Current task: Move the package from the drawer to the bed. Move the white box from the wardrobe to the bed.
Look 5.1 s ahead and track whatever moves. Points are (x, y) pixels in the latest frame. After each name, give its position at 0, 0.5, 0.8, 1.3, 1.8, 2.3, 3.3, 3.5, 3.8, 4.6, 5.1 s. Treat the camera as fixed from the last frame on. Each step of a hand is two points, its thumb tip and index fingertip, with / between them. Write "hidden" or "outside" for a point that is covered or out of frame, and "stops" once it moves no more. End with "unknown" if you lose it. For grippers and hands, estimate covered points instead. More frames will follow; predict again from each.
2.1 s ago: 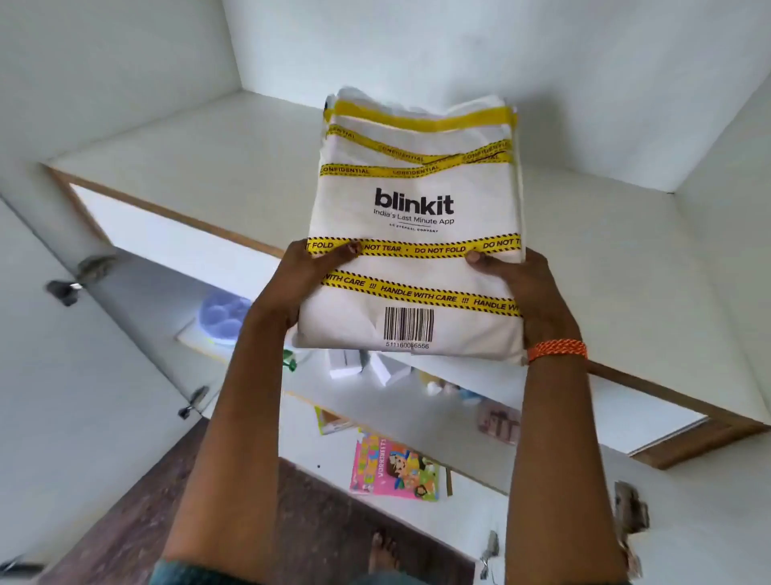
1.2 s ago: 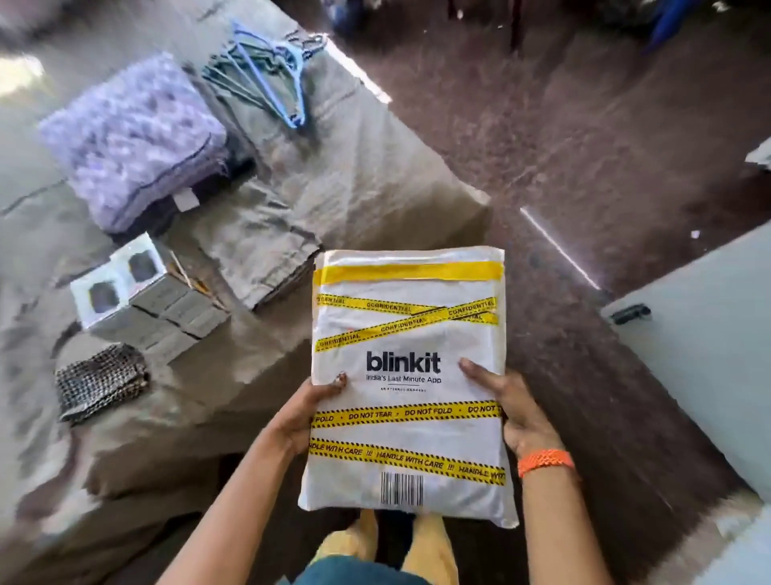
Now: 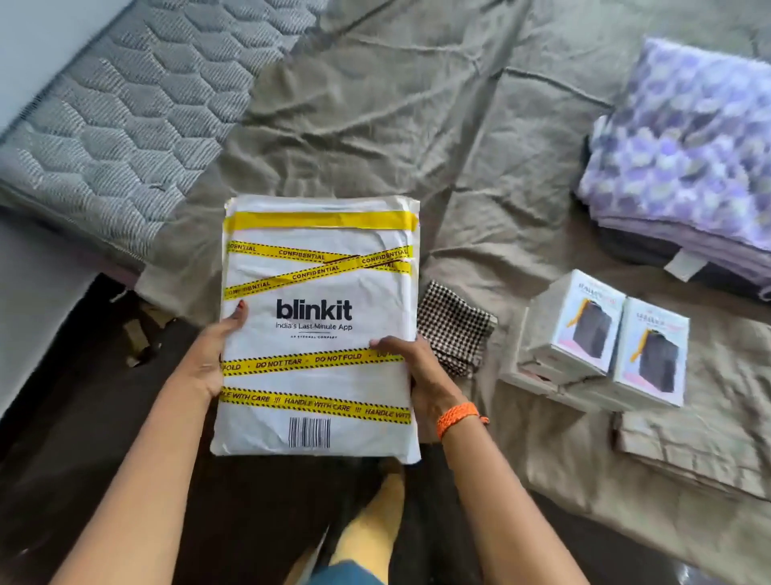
white and yellow Blinkit package: (318, 326) (503, 131) (523, 140) (529, 131) (622, 200) hidden hidden hidden hidden hidden hidden
left hand: (256, 301)/(270, 305) (420, 177)/(420, 163) (443, 193)/(444, 172) (460, 174)/(480, 139) (644, 322)/(683, 287) outside unknown
right hand: (367, 355)/(366, 339) (529, 180)/(537, 175) (536, 203)/(578, 162) (511, 188)/(546, 146) (692, 359)/(738, 308) outside unknown

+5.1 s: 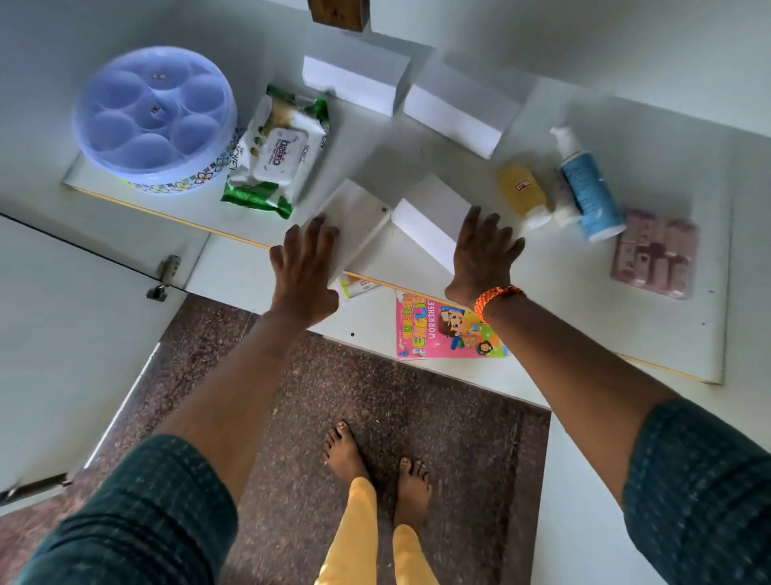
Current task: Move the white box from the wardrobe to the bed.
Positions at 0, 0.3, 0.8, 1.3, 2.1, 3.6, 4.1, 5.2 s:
plain white box: (346, 229) (348, 225) (364, 231) (357, 243) (356, 276) outside outside outside
plain white box: (440, 223) (449, 217) (439, 226) (433, 235) (389, 237) outside outside outside
left hand: (323, 295)/(328, 230) (349, 251)/(344, 227) (331, 251)/(328, 235) (364, 276)/(358, 279) (413, 294)/(402, 304) outside outside outside
right hand: (456, 289)/(482, 212) (463, 264)/(486, 225) (474, 275)/(479, 221) (454, 289)/(475, 234) (436, 284)/(426, 222) outside outside outside

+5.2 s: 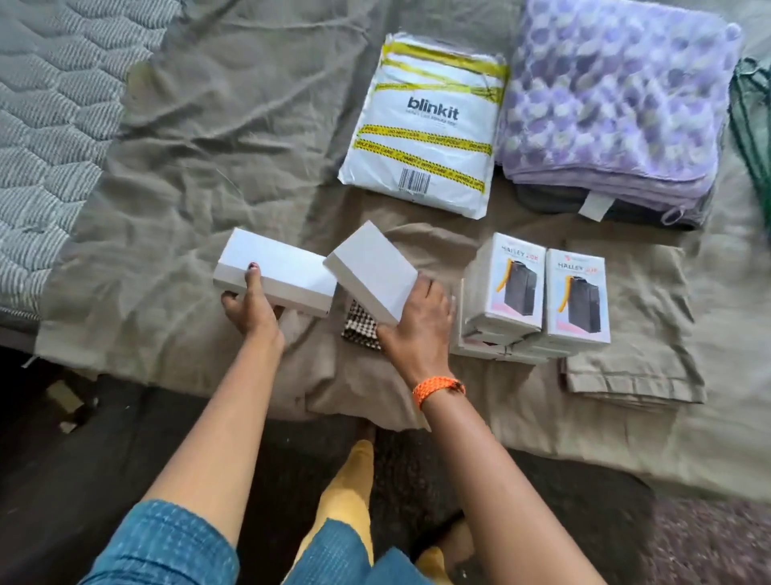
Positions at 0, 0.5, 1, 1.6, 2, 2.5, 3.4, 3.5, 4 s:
plain white box: (276, 273) (298, 211) (312, 208) (309, 209) (310, 203) (266, 169) (281, 175) stops
plain white box: (377, 275) (408, 229) stops
left hand: (258, 263)/(247, 275) (285, 209)/(275, 220) (295, 209)/(263, 184) (306, 196)/(256, 186) (293, 187)/(252, 184) (241, 199)/(224, 166) (448, 283)/(469, 236) (535, 332)/(567, 286) outside
right hand: (387, 321)/(419, 276) (422, 262)/(437, 205) (424, 266)/(435, 205) (408, 259)/(416, 198) (327, 236)/(348, 178) (313, 193)/(299, 150) (525, 334)/(537, 272) (611, 422)/(625, 356) outside

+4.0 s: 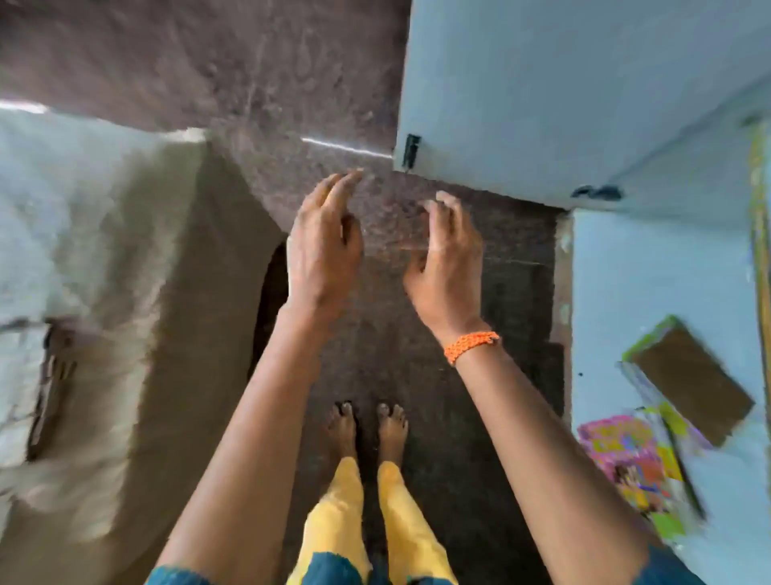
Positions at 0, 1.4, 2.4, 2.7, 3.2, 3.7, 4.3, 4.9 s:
plain white box: hidden outside outside (769, 242) (407, 200) outside outside outside
plain white box: hidden outside outside outside (538, 222) outside outside outside
left hand: (354, 220)/(372, 170) outside outside (735, 279)/outside (412, 223)/(458, 158) outside outside outside
right hand: (436, 265)/(440, 212) outside outside outside (519, 266)/(546, 197) outside outside outside

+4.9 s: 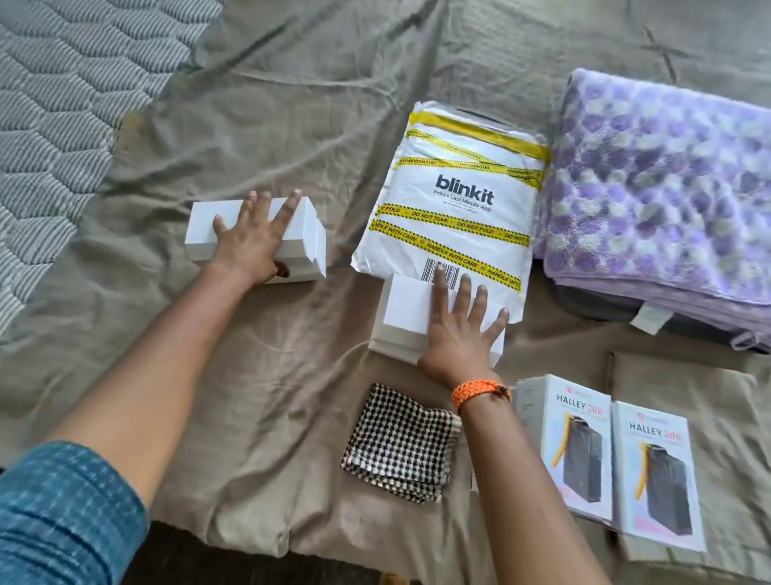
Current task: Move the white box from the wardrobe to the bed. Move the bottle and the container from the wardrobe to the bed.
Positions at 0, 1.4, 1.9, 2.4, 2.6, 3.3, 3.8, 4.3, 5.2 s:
plain white box: (438, 316) hidden hidden hidden hidden hidden hidden (393, 268) (393, 268)
left hand: (284, 271)/(291, 187) outside unknown

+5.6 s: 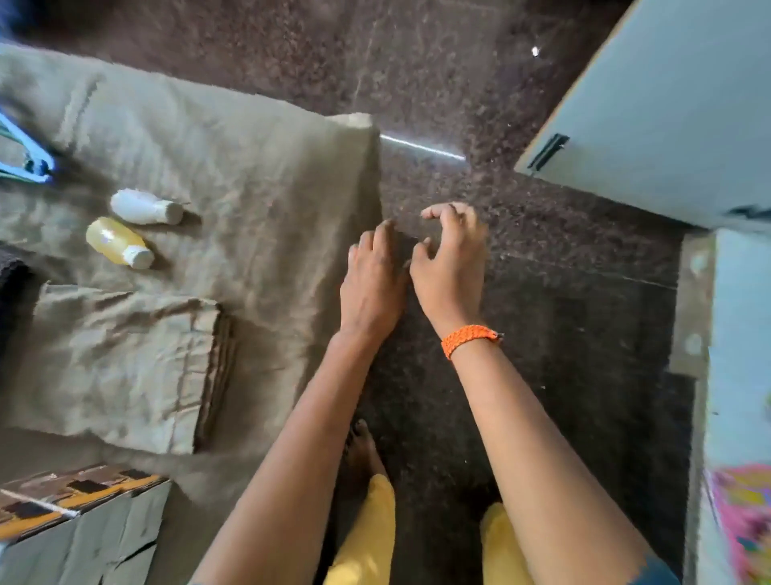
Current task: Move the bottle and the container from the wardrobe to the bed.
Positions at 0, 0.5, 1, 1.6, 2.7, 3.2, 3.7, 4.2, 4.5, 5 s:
blue pump bottle: outside outside outside outside (430, 177) (172, 231) (194, 244) (176, 246) (176, 246) hidden
clear container with pink contents: outside outside outside outside (552, 194) (234, 156) (223, 158) (227, 158) (227, 158) hidden
left hand: (407, 256)/(392, 220) outside outside outside (453, 207)/(413, 201) (196, 224)/(188, 249) (209, 234)/(192, 264) (224, 210)/(185, 214) (472, 209)/(462, 168) outside
right hand: (430, 247)/(425, 220) outside outside outside (495, 233)/(581, 205) (233, 208)/(267, 139) (225, 221)/(252, 154) (281, 207)/(303, 148) (493, 214)/(542, 177) outside

